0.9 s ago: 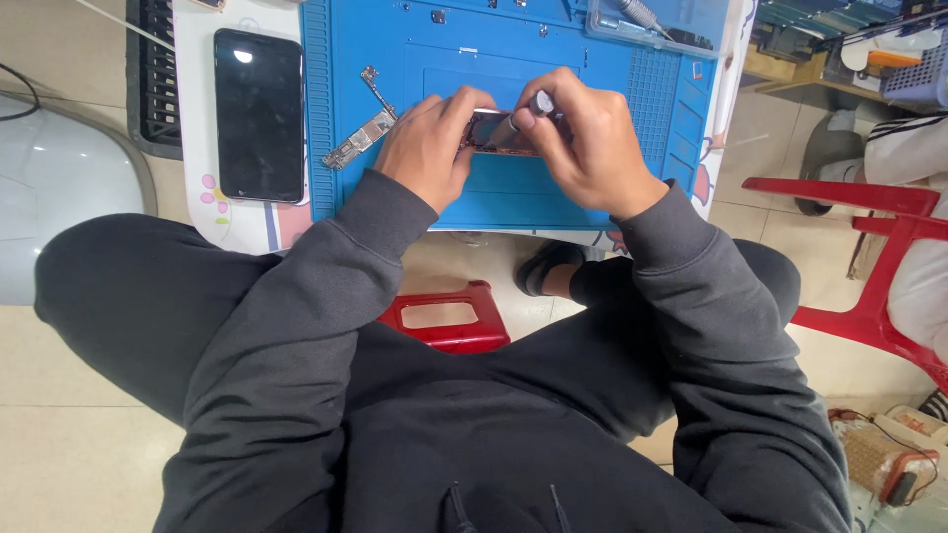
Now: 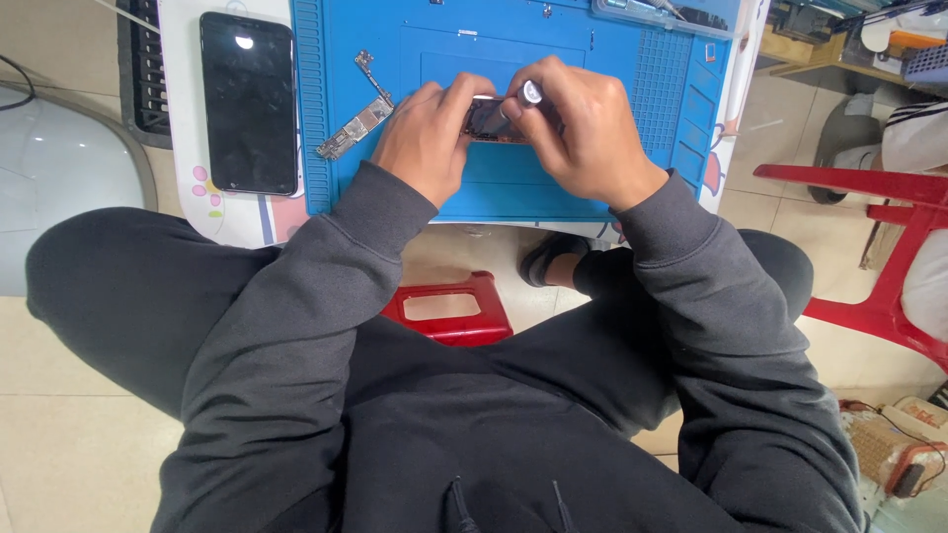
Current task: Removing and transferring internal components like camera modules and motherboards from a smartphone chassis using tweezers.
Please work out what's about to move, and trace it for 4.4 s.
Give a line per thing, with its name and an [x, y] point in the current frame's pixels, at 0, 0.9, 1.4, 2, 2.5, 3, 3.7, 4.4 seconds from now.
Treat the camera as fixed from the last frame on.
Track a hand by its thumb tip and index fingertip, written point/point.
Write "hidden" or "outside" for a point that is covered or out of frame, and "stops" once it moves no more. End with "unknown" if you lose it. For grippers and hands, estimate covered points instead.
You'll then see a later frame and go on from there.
rose gold phone chassis: [515, 121] [497, 121] [477, 122] [481, 120] [478, 123] [482, 124] [510, 119] [531, 119]
precision screwdriver: [527, 95] [510, 95] [479, 81] hidden hidden hidden hidden [716, 72]
left hand: [457, 136]/[486, 96] [457, 132]/[484, 98] [458, 126]/[470, 100] [455, 131]/[473, 83] [452, 129]/[473, 77] [454, 131]/[472, 94] [455, 129]/[484, 94] [457, 134]/[483, 90]
right hand: [515, 100]/[515, 101] [495, 98]/[510, 101] [483, 79]/[475, 75] [496, 79]/[477, 72] [476, 78]/[477, 81] [485, 80]/[467, 89] [512, 80]/[502, 64] [698, 67]/[703, 59]

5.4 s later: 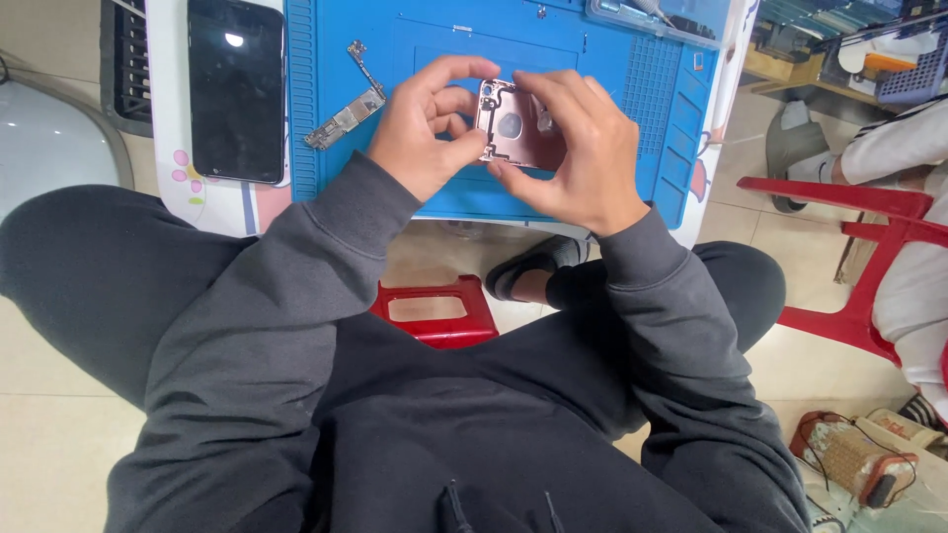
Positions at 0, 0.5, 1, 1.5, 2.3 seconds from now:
rose gold phone chassis: [533, 127] [535, 140] [553, 122] [556, 134] [517, 107]
precision screwdriver: hidden hidden hidden [530, 220] [699, 98]
left hand: [486, 135]/[497, 75] [488, 147]/[501, 89] [490, 129]/[498, 72] [490, 140]/[507, 84] [458, 124]/[461, 75]
right hand: [488, 156]/[513, 80] [488, 170]/[520, 94] [494, 152]/[516, 144] [517, 161]/[499, 170] [714, 68]/[672, 79]

